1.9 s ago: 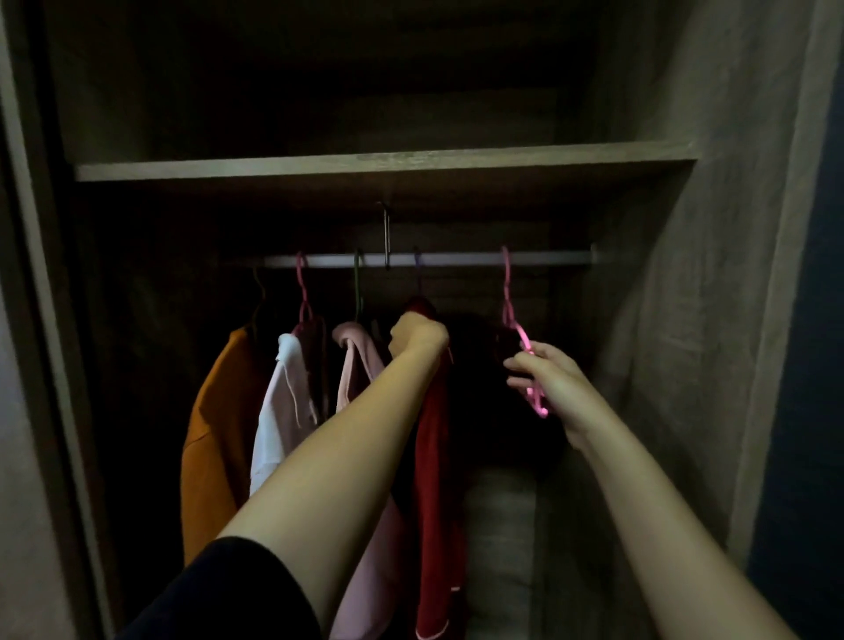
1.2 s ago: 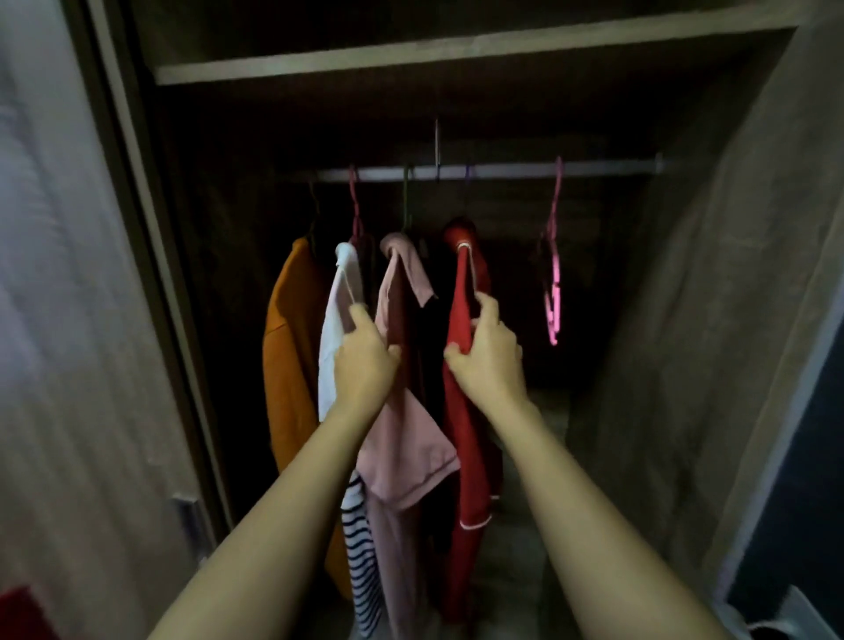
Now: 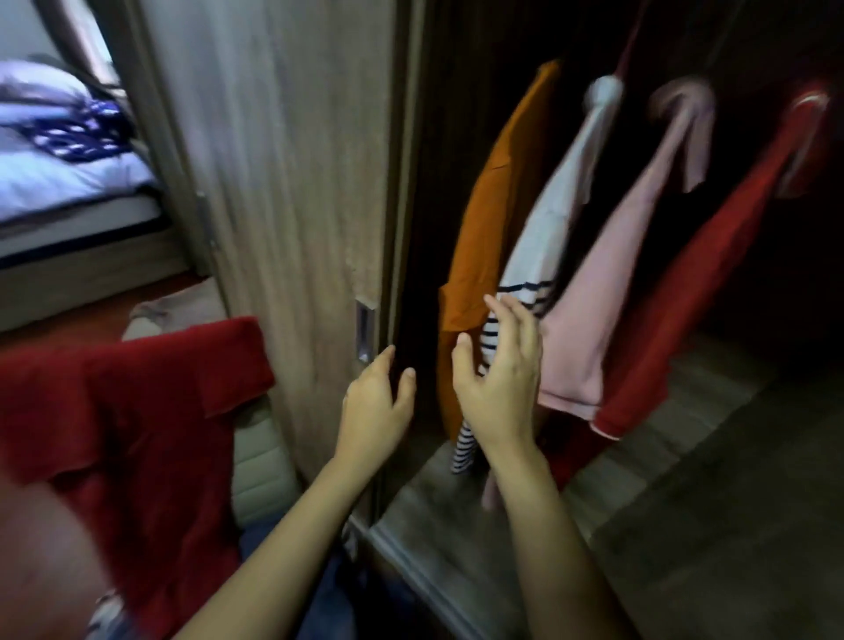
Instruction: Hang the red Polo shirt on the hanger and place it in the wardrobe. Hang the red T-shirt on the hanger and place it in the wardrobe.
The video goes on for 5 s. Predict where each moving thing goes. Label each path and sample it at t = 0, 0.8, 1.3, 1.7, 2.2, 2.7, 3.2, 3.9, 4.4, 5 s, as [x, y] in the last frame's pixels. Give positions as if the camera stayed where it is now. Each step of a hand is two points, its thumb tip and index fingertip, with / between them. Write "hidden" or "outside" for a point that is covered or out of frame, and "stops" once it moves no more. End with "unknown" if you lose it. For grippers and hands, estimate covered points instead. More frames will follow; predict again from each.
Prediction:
red polo shirt with yellow trim: [145, 442] [145, 442] [129, 456] [159, 366] [287, 368] [281, 354] [198, 390] [191, 385] [321, 407] [361, 420]
left hand: [411, 367]/[391, 339] [66, 385]/[42, 340] [47, 373]/[45, 369] [76, 256]/[99, 215] [227, 380]/[273, 342] [166, 158]/[175, 127] [231, 194]/[210, 181] [159, 249]/[170, 231] [208, 239]/[262, 223] [280, 192]/[298, 183]
right hand: [466, 334]/[489, 296] [160, 365]/[226, 356] [185, 339]/[208, 334] [103, 158]/[97, 172] [233, 81]/[225, 88] [388, 167]/[424, 159] [238, 267]/[249, 242] [215, 71]/[183, 92] [460, 280]/[455, 265] [580, 340]/[553, 308]

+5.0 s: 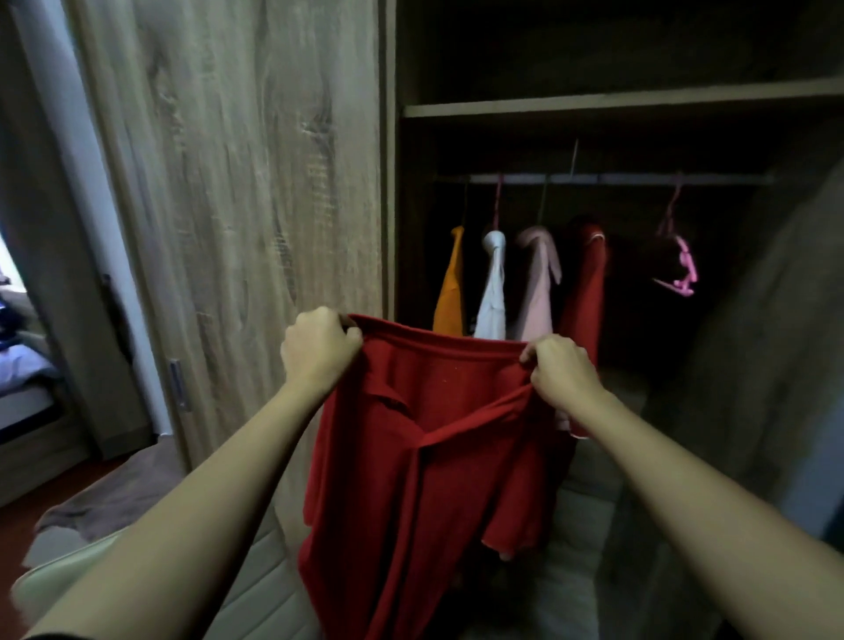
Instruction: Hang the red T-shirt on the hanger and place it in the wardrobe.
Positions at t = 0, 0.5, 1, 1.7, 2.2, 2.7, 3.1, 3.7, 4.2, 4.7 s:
red polo shirt with yellow trim: [422, 475] [558, 457] [728, 448] [738, 403] [709, 462] [655, 502] [613, 512] [628, 552] [581, 579] [510, 547]
pink plastic hanger: [679, 253] [679, 253] [679, 253] [698, 248] [647, 243] [517, 343] [530, 379] [514, 351] [560, 416] [542, 366]
left hand: [347, 330]/[348, 323] [521, 272]/[529, 282] [668, 237]/[645, 236] [710, 241]/[690, 240] [639, 252]/[643, 242] [461, 344]/[456, 348] [472, 408]/[472, 406] [520, 546]/[514, 490] [421, 503]/[442, 444] [444, 415]/[422, 388]
right hand: [542, 371]/[519, 358] [687, 305]/[639, 297] [743, 309]/[688, 306] [799, 308]/[745, 290] [740, 351]/[702, 335] [708, 385]/[695, 352] [569, 365]/[566, 356] [547, 297]/[583, 329] [585, 380]/[632, 404] [566, 346]/[591, 378]

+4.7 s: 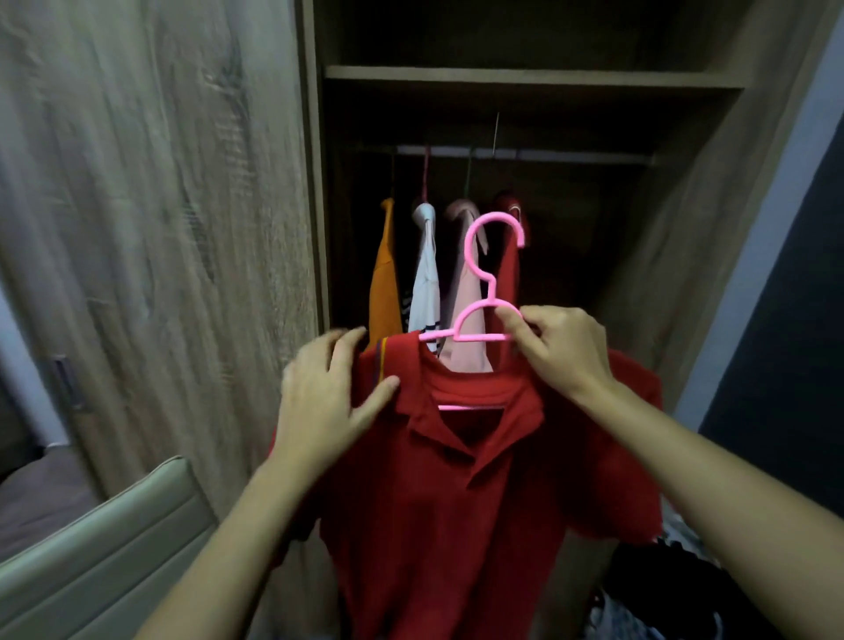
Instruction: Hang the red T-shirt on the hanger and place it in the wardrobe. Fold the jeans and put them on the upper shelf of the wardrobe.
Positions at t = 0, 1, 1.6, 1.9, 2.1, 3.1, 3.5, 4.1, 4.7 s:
red polo shirt with yellow trim: [462, 495] [447, 462] [500, 419] [544, 392] [548, 397] [536, 370] [545, 347] [559, 355] [559, 355]
pink plastic hanger: [481, 330] [458, 292] [556, 244] [590, 199] [593, 185] [568, 191] [570, 189] [584, 170] hidden
red polo shirt with white trim: [508, 271] [508, 271] [508, 271] [508, 271] [508, 271] [508, 271] [570, 271] [568, 285] [518, 320]
left hand: [394, 383]/[369, 360] [345, 327]/[351, 328] [500, 284]/[468, 296] [576, 252]/[552, 248] [612, 255]/[601, 225] [604, 248]/[574, 224] [524, 235]/[507, 228] [541, 216]/[512, 207] [295, 387]/[269, 374]
right hand: [503, 309]/[523, 338] [562, 300]/[548, 296] [537, 237]/[521, 257] [575, 201]/[568, 220] [576, 208]/[588, 210] [556, 213]/[556, 207] [571, 230]/[567, 213] [567, 213]/[582, 181] [338, 371]/[334, 337]

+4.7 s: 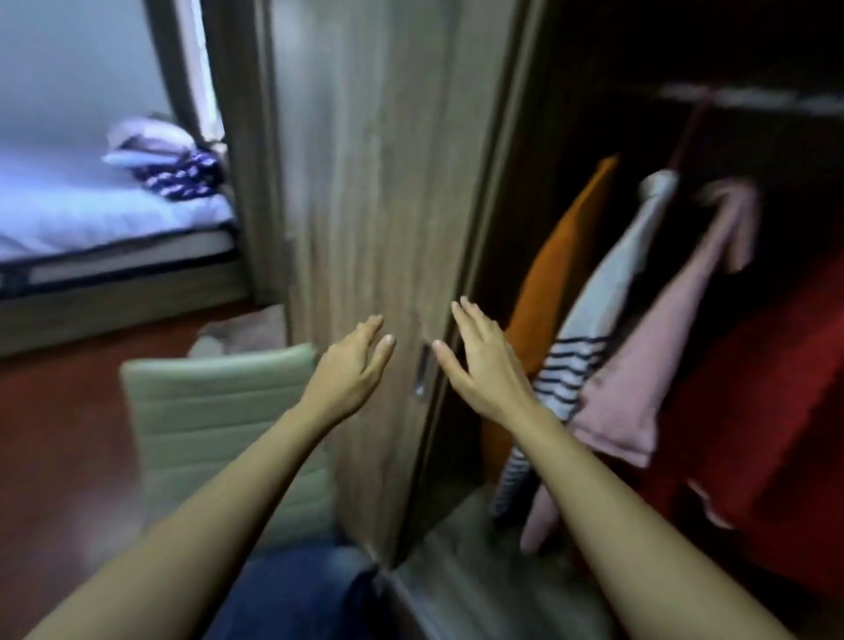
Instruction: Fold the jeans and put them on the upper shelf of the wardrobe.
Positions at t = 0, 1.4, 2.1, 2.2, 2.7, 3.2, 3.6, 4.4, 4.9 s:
blue jeans: [297, 596] outside [331, 516] [345, 478] [357, 303] [362, 230] [339, 176] [220, 65] [170, 80]
left hand: [390, 336]/[379, 312] outside [279, 488]/[273, 465] [273, 438]/[277, 389] [100, 5]/[112, 35] outside outside outside outside
right hand: [435, 342]/[455, 302] [190, 620]/[203, 593] [357, 348]/[370, 361] [384, 280]/[396, 297] [498, 24]/[483, 33] outside outside outside outside

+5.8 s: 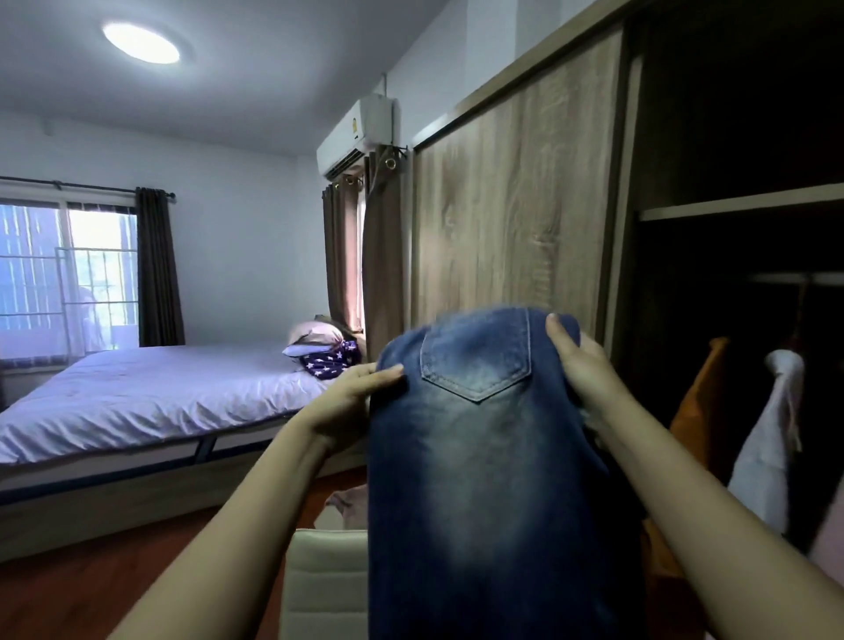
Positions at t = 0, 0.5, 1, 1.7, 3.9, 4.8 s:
blue jeans: [488, 468] [463, 530] [460, 535] [453, 507] [459, 531] [414, 505]
left hand: [412, 355]/[424, 380] [378, 360]/[386, 382] [395, 422]/[402, 409] [395, 361]/[378, 331] [386, 445]/[380, 376] [338, 344]/[345, 342]
right hand: [541, 309]/[531, 320] [539, 408]/[524, 416] [539, 418]/[532, 404] [537, 411]/[552, 340] [557, 402]/[529, 391] [502, 440]/[510, 418]

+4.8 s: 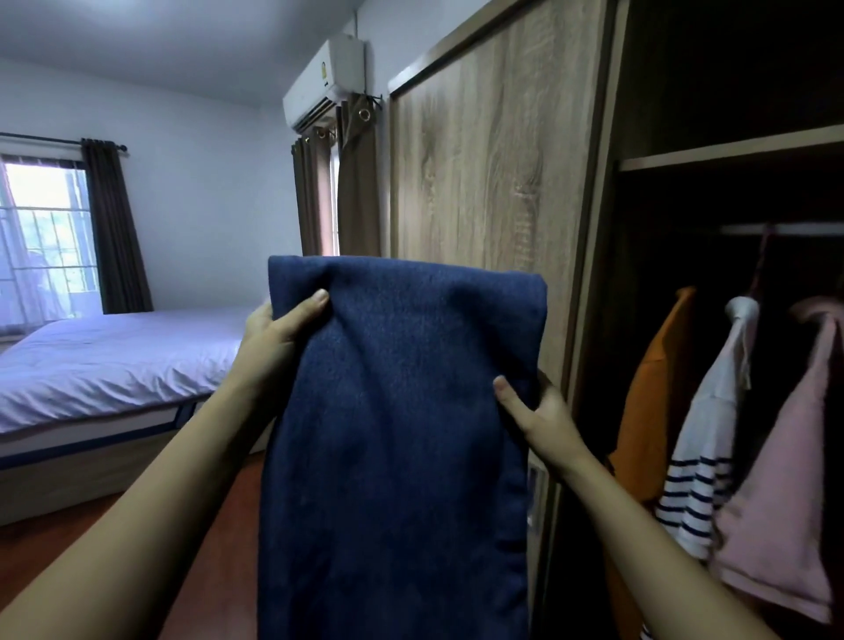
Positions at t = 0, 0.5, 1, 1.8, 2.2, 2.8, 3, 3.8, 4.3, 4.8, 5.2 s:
blue jeans: [402, 442] [409, 462] [416, 481] [421, 440] [411, 430] [510, 373] [617, 346] outside outside outside outside

